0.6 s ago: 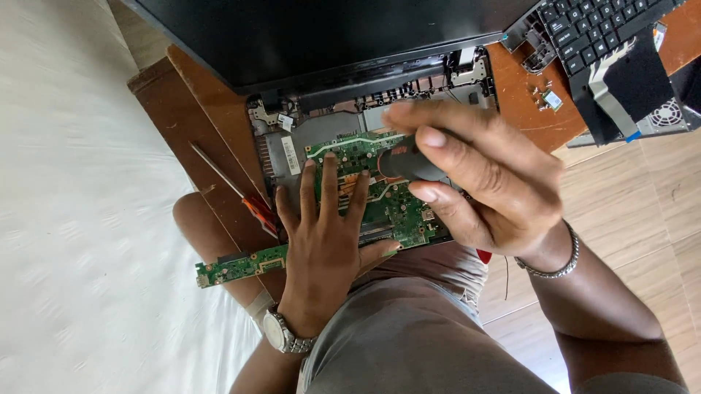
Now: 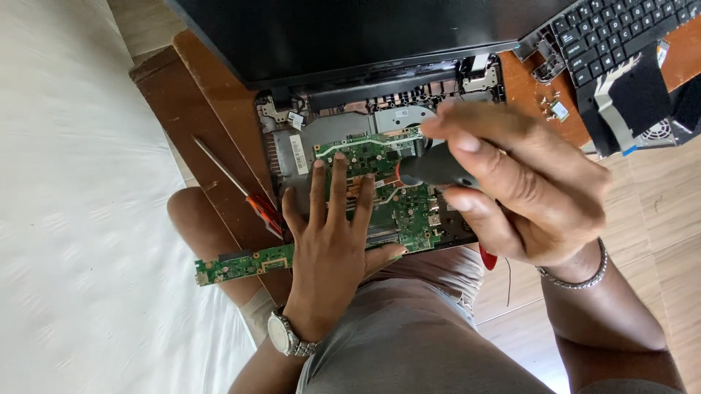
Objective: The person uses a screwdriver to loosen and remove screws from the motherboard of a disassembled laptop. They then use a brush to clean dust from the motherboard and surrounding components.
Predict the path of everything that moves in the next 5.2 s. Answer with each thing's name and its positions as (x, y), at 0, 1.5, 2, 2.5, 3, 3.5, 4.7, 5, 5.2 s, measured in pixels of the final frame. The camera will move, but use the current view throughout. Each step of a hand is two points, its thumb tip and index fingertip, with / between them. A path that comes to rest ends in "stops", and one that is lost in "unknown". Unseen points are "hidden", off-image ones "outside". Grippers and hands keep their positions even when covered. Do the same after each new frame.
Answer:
screwdriver with black and red handle: (422, 169) (418, 165) (408, 142) (407, 147) (444, 145) (541, 136) (564, 218) (560, 216) (554, 220)
left hand: (409, 245)/(369, 176) (415, 370)/(422, 328) unknown
right hand: (449, 192)/(461, 144) (419, 191)/(449, 118) (432, 163)/(451, 76) (470, 178)/(460, 81) (491, 156)/(504, 97) (603, 137)/(601, 127) (596, 242)/(589, 237) stops

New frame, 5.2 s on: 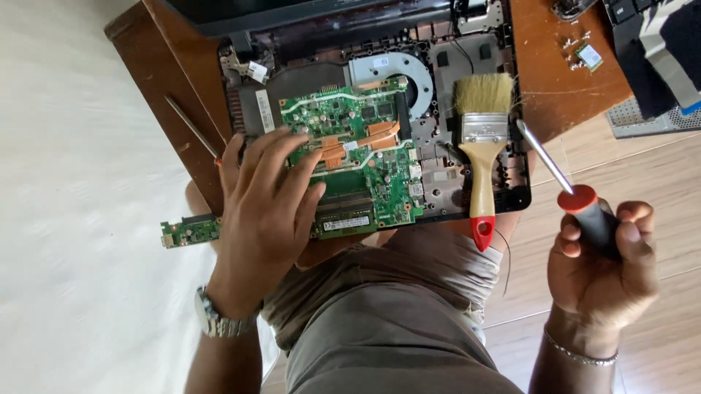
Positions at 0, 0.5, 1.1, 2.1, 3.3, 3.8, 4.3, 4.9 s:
screwdriver with black and red handle: (578, 200) (535, 220) (672, 96) outside stops
wooden paintbrush with red tip: (483, 153) (483, 153) (483, 153) (483, 153) (462, 186) (450, 197) (439, 203) (549, 259)
green laptop motherboard: (346, 170) (346, 170) (346, 170) (346, 170) (348, 176) (346, 173) (348, 164) (363, 148)
left hand: (323, 180)/(316, 154) (355, 308)/(344, 259) (354, 269)/(363, 247) (351, 280)/(364, 276) (306, 264)/(347, 241) (252, 247)/(261, 249) (326, 302)/(192, 186) (319, 187)/(325, 153)
right hand: (625, 229)/(622, 220) (580, 265)/(594, 237) (664, 154)/(672, 134) (626, 89)/(631, 19) (417, 193)/(441, 191) (412, 202)/(440, 203) (410, 206)/(424, 185) (545, 278)/(485, 229)

